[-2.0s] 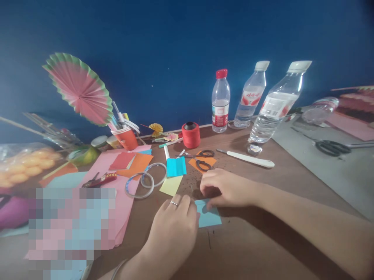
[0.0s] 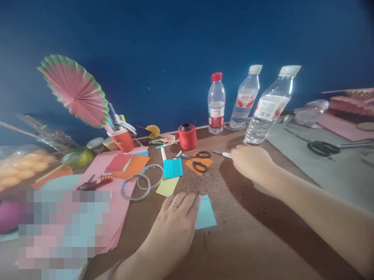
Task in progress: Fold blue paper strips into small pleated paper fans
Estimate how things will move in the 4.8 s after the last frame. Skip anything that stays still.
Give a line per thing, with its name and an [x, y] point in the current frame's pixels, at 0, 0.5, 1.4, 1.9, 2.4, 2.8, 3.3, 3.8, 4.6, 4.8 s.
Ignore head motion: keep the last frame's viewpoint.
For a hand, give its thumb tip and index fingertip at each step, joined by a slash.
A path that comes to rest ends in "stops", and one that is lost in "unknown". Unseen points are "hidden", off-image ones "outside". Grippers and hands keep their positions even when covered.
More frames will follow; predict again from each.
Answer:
light blue paper sheet: [201, 212] [199, 229] [197, 223] [197, 225] [198, 225] [198, 225] [197, 226] [197, 225] [189, 221] [188, 220]
white craft knife: [238, 158] [214, 156] [218, 195] [216, 195] [219, 192] [221, 191] [221, 190] [221, 191] [220, 194] [219, 196]
left hand: [185, 216]/[201, 199] [196, 236]/[205, 213] [204, 253]/[194, 210] [205, 249]/[194, 207] [204, 250]/[195, 207] [205, 248]/[196, 209] [209, 248]/[199, 205] [205, 252]/[194, 210] [207, 258]/[197, 210] [207, 256]/[197, 210]
right hand: [241, 159]/[239, 161] [221, 160]/[215, 159] [230, 197]/[215, 195] [228, 198]/[214, 196] unknown

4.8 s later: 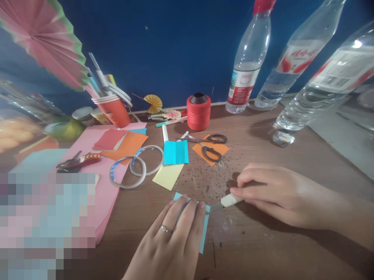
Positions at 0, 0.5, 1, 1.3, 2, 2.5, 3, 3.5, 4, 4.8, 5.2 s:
light blue paper sheet: [191, 222] [191, 222] [190, 222] [191, 221] [195, 221] [198, 222] [198, 222] [198, 222] [201, 222] [203, 226] [202, 226]
white craft knife: [237, 198] [239, 196] [238, 196] [236, 195] [243, 197] [243, 196] [242, 196] [239, 195] [244, 196] stops
left hand: [213, 274]/[203, 211] [213, 275]/[203, 210] [215, 273]/[204, 209] [213, 274]/[204, 211] [195, 240]/[215, 218] [215, 266]/[218, 221] [219, 275]/[219, 222] [217, 275]/[219, 222] [203, 241]/[224, 225] stops
right hand: [250, 198]/[236, 197] [251, 196]/[241, 199] [249, 196]/[236, 197] [248, 195]/[235, 197] [253, 195]/[242, 198] stops

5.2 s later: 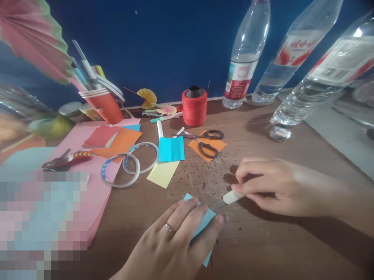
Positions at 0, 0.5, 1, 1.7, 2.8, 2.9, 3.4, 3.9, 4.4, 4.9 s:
light blue paper sheet: [198, 225] [199, 227] [199, 229] [202, 233] stops
white craft knife: [239, 194] [241, 196] [240, 195] [241, 197] [235, 192] [234, 193] [238, 193] [234, 191] [233, 191] [231, 190]
left hand: [200, 239]/[221, 222] [200, 243]/[222, 224] [201, 246]/[223, 225] [210, 252]/[232, 234] [211, 247]/[233, 227] [211, 248]/[234, 228] [210, 243]/[239, 232] [213, 246]/[242, 233] [213, 257]/[235, 241] [214, 252]/[235, 239]
right hand: [250, 191]/[240, 196] [252, 192]/[241, 198] [250, 192]/[240, 198] [253, 194]/[243, 200] [245, 192]/[237, 198] [245, 191]/[238, 198] [250, 193]/[243, 200] [245, 191]/[237, 197] [244, 191]/[237, 198] [241, 190]/[237, 197]

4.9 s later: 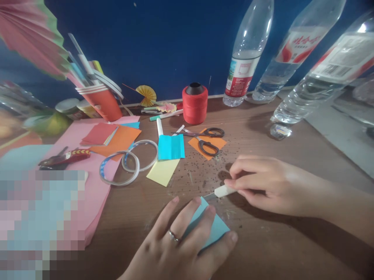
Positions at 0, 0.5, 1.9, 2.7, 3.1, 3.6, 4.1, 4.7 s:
light blue paper sheet: [204, 232] [210, 232] [211, 224] [213, 224] [213, 223] [208, 219] [194, 211] [195, 209]
white craft knife: [231, 187] [229, 168] [236, 152] [236, 152] [236, 152] [234, 152] [237, 178] [242, 189]
left hand: [214, 249]/[235, 236] [211, 249]/[233, 234] [189, 224]/[200, 205] [190, 222]/[200, 208] [191, 221]/[199, 209] [192, 250]/[219, 224] [184, 233]/[196, 196] [184, 232]/[198, 195]
right hand: [242, 188]/[237, 194] [241, 172]/[227, 168] [213, 202]/[208, 201] [229, 205]/[244, 213] [246, 193]/[260, 202] [244, 154]/[237, 153] [256, 179]/[237, 176] [260, 188]/[238, 183]

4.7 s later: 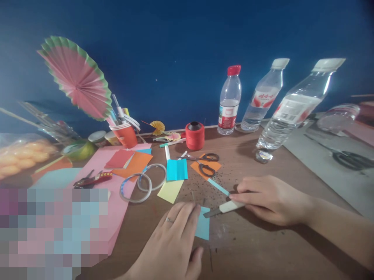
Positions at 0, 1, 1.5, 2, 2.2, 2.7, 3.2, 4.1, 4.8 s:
white craft knife: [236, 205] [233, 204] [235, 219] [235, 215] [236, 215] [239, 214] [238, 212] [243, 215] [240, 213]
left hand: [190, 244]/[201, 210] [190, 244]/[202, 209] [190, 242]/[207, 217] [199, 243]/[208, 218] [198, 243]/[208, 217] [198, 243]/[207, 216] [199, 244]/[207, 217] [208, 257]/[219, 227] [207, 257]/[220, 228]
right hand: [250, 204]/[232, 199] [248, 205]/[230, 200] [251, 222]/[242, 224] [250, 219]/[241, 218] [248, 220]/[244, 221] [248, 217]/[252, 221] [246, 215]/[249, 219] [251, 213]/[254, 220] [248, 214]/[250, 218]

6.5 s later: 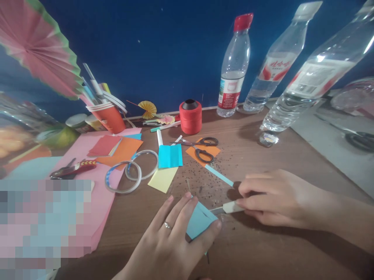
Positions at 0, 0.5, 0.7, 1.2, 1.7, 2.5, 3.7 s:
light blue paper sheet: [196, 222] [196, 222] [196, 222] [209, 238] [209, 238] [214, 240] [211, 227]
white craft knife: [240, 206] [233, 204] [231, 202] [237, 208] [234, 206] [242, 155] [242, 155]
narrow light blue paper strip: hidden hidden hidden hidden hidden [213, 212] [222, 185]
left hand: [213, 278]/[218, 223] outside/[219, 224] outside/[218, 223] [209, 249]/[231, 244] [212, 259]/[230, 251] [211, 253]/[219, 239] [204, 249]/[215, 226]
right hand: [252, 208]/[245, 209] [244, 206]/[237, 207] [242, 206]/[235, 206] [248, 209]/[242, 211] [245, 207]/[246, 211] [255, 261]/[229, 221] [244, 198]/[229, 188]

